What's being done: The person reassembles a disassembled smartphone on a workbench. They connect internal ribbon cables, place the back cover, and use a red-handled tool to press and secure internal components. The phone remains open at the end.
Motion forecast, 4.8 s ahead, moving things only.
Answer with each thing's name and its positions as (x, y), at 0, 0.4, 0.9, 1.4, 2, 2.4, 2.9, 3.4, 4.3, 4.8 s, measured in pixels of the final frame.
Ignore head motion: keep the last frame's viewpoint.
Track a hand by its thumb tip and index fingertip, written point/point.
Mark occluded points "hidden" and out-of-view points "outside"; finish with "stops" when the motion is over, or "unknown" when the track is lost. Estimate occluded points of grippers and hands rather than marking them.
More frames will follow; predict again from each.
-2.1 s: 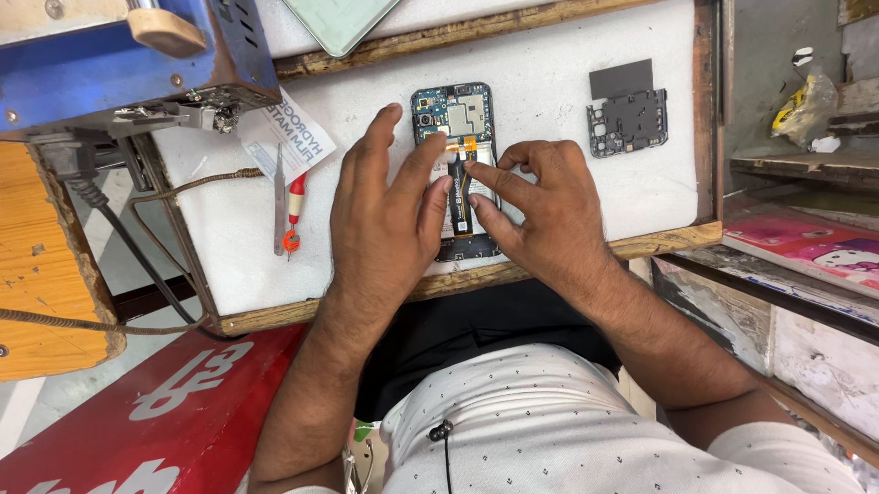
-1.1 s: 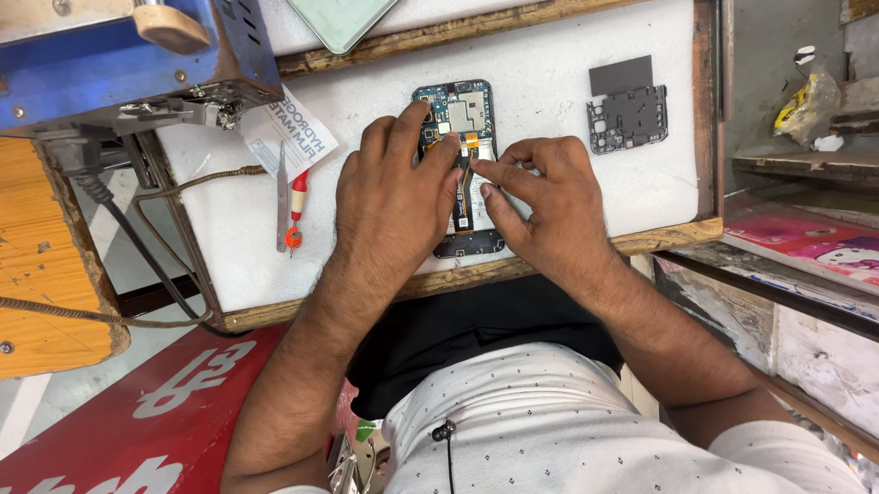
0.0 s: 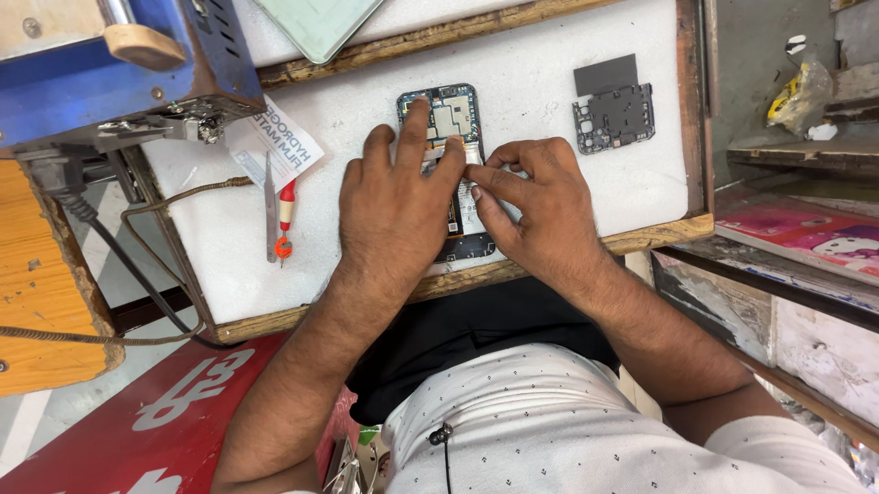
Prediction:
left hand: (441, 177)/(449, 142) (444, 175)/(451, 145) (424, 170)/(411, 144) (421, 158)/(411, 150) (410, 157)/(406, 143) (416, 159)/(407, 155) (424, 161)/(417, 146) (420, 157)/(415, 150) (421, 164)/(411, 164) (430, 165)/(421, 154)
right hand: (478, 191)/(473, 173) (479, 191)/(472, 170) (454, 215)/(449, 172) (456, 216)/(444, 172) (456, 215)/(447, 171) (459, 212)/(449, 167) (470, 191)/(454, 152) (440, 161)/(441, 141) (435, 162)/(449, 153) (438, 158)/(447, 150)

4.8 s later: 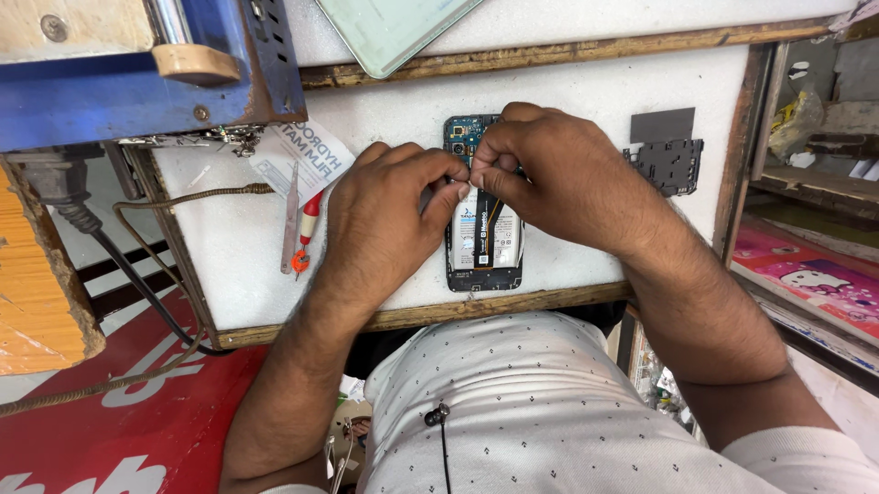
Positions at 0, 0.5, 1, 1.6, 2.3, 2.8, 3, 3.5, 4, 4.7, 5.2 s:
left hand: (469, 189)/(459, 175) (464, 188)/(450, 187) (460, 187)/(449, 184) (465, 191)/(456, 188) (471, 190)/(456, 187) (467, 187)/(457, 184) (467, 190)/(454, 187) (466, 185)/(452, 189) (465, 180)/(449, 181) (462, 158)/(444, 160) (459, 192)/(456, 176)
right hand: (476, 180)/(486, 172) (476, 182)/(490, 168) (504, 206)/(490, 182) (502, 194)/(491, 175) (502, 194)/(492, 176) (502, 193)/(493, 172) (500, 194)/(492, 174) (502, 196)/(494, 181) (505, 196)/(494, 182) (501, 199)/(493, 179) (498, 197)/(481, 174)

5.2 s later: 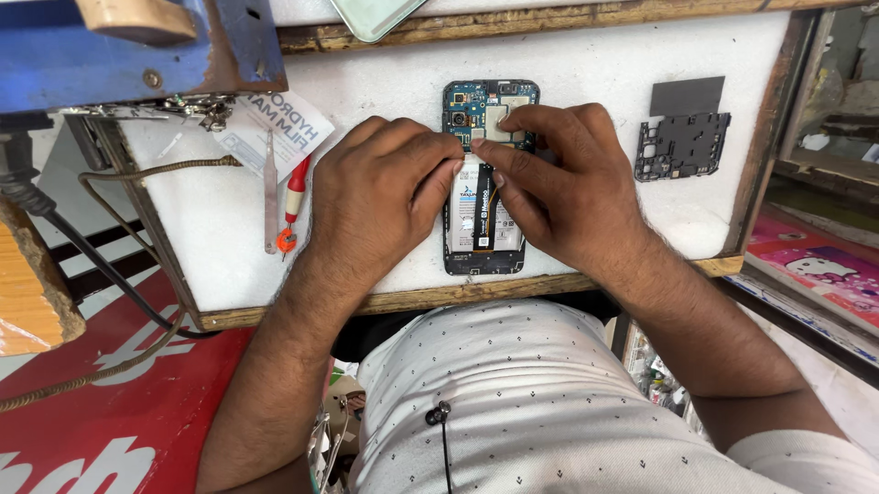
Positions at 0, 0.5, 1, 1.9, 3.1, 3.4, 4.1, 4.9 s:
opened smartphone with exposed battery and circuit board: (486, 177) (486, 177) (486, 177) (486, 177) (486, 177) (486, 177) (481, 172) (497, 162)
left hand: (457, 166)/(453, 148) (453, 164)/(448, 151) (455, 168)/(455, 142) (444, 189)/(450, 175) (447, 217)/(463, 173) (427, 212)/(430, 158) (459, 219)/(450, 173) (482, 226)/(520, 155)
right hand: (499, 173)/(481, 146) (500, 173)/(481, 149) (491, 177)/(481, 146) (511, 159)/(492, 140) (527, 176)/(485, 136) (568, 195)/(559, 142) (494, 268)/(514, 183) (588, 231)/(578, 201)

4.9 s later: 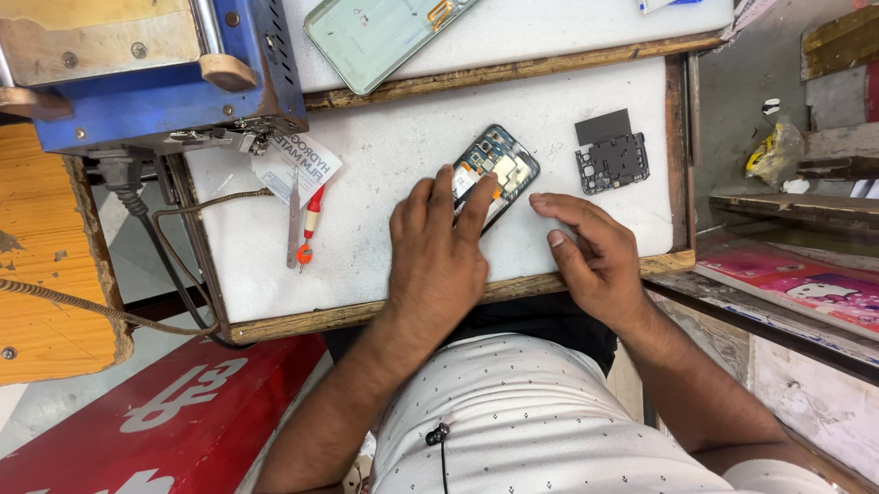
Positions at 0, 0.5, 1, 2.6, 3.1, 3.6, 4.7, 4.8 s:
opened smartphone with exposed battery and circuit board: (477, 185) (462, 199) (468, 197) (463, 213) (459, 214) (474, 214) stops
mint green phone back cover: (391, 23) (391, 23) outside hidden hidden outside (474, 149) (475, 151)
left hand: (470, 240)/(490, 172) (443, 194)/(427, 127) (412, 58)/(403, 55) unknown
right hand: (554, 234)/(540, 208) (552, 233)/(537, 209) (555, 230)/(540, 212) (511, 244)/(512, 190) (508, 248)/(512, 194) (544, 223)/(558, 174) (536, 144)/(535, 114) (536, 146)/(535, 116)

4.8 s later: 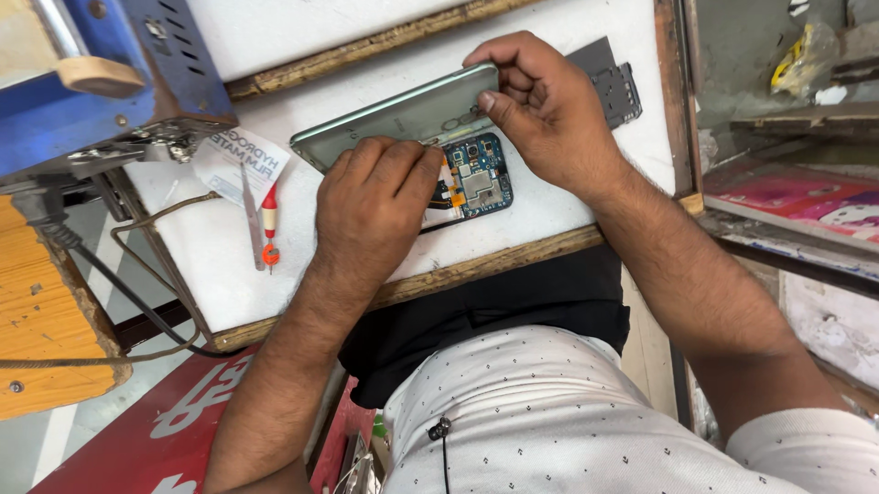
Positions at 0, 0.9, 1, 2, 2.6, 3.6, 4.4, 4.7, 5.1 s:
opened smartphone with exposed battery and circuit board: (448, 188) (448, 188) (448, 188) (448, 188) (448, 188) (422, 177) (406, 125) (387, 96) (391, 100)
mint green phone back cover: (396, 117) (390, 120) (391, 117) (385, 112) (387, 110) (383, 117) (419, 191) (429, 152) (430, 150)
left hand: (429, 172)/(433, 147) (433, 169)/(440, 151) (434, 170)/(442, 151) (434, 160)/(438, 143) (423, 164)/(438, 143) (417, 225)/(416, 170) (384, 152)/(368, 139) (353, 114)/(364, 114) (358, 116)/(366, 116)
right hand: (482, 98)/(472, 64) (476, 93)/(465, 68) (476, 93)/(467, 71) (466, 90)/(459, 70) (468, 87)/(461, 66) (470, 94)/(458, 70) (491, 84)/(482, 39) (465, 129)/(464, 102) (452, 157)/(457, 137)

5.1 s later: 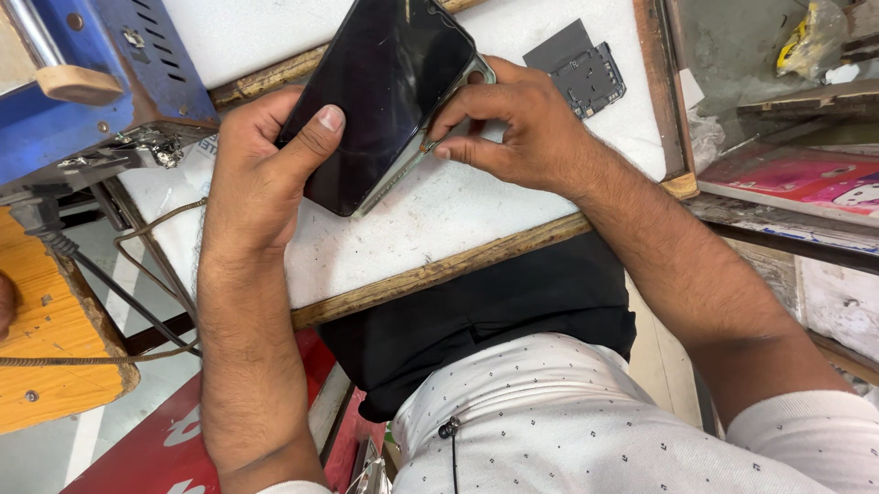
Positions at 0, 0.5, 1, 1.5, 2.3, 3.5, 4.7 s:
opened smartphone with exposed battery and circuit board: (376, 102) (382, 98) (378, 97) (380, 94) (385, 97) (380, 96) (413, 175)
mint green phone back cover: (413, 148) (415, 154) (412, 157) (414, 149) (414, 155) (417, 154) (389, 143)
left hand: (338, 117)/(348, 118) (345, 118)/(353, 123) (345, 122)/(353, 121) (345, 115)/(355, 113) (349, 120)/(358, 126) (345, 124)/(352, 125) (365, 186)/(359, 182)
right hand: (437, 155)/(441, 135) (434, 148)/(439, 133) (434, 150)/(439, 138) (437, 144)/(439, 132) (434, 146)/(442, 137) (439, 151)/(442, 132) (462, 111)/(445, 99)

